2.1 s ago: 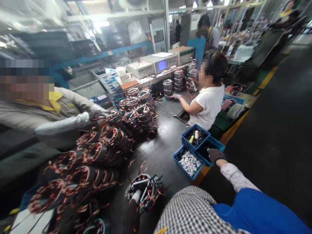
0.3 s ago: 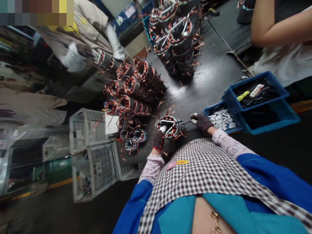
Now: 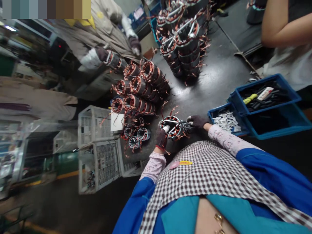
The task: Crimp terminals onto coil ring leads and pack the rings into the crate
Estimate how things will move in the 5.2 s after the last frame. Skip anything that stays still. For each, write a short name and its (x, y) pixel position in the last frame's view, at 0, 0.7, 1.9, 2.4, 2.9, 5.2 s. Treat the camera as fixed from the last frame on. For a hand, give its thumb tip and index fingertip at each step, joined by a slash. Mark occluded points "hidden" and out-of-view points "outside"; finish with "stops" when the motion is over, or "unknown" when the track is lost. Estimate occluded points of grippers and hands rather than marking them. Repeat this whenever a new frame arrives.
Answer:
copper-wound coil ring with white sleeves: (173, 127) (171, 128) (169, 130) (164, 134) (166, 132) (174, 129)
right hand: (191, 124)/(187, 123) (174, 124)/(177, 119) (170, 121)/(173, 121) (167, 134)/(167, 134) (168, 134)/(171, 134) (179, 122)/(181, 120)

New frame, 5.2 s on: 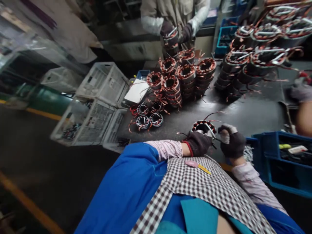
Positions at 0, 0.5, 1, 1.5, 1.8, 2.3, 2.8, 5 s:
copper-wound coil ring with white sleeves: (203, 131) (185, 117) (180, 118) (174, 119) (172, 119) stops
copper-wound coil ring with white sleeves: hidden (200, 131) (200, 131) (200, 134) (201, 129) (206, 131) (200, 133) (163, 130)
left hand: (210, 140)/(210, 135) (193, 124)/(193, 118) unknown
right hand: (218, 128)/(215, 127) (238, 128)/(229, 130) (204, 134)/(208, 132) (203, 130)/(206, 127) (202, 130)/(203, 130) (209, 132)/(207, 132) (242, 152)/(240, 148) (196, 126)/(197, 126)

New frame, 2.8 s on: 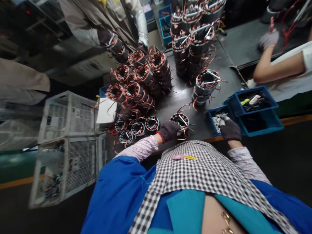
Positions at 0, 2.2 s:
copper-wound coil ring with white sleeves: (179, 124) (148, 138)
right hand: (220, 123)/(218, 120) (176, 119)/(177, 118)

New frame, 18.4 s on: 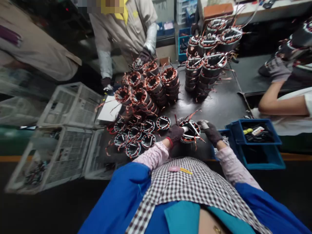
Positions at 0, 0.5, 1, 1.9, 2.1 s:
right hand: (200, 123)/(196, 122) (193, 131)/(194, 132) (191, 132)/(193, 131) (189, 130)/(189, 129) (190, 130)/(190, 128)

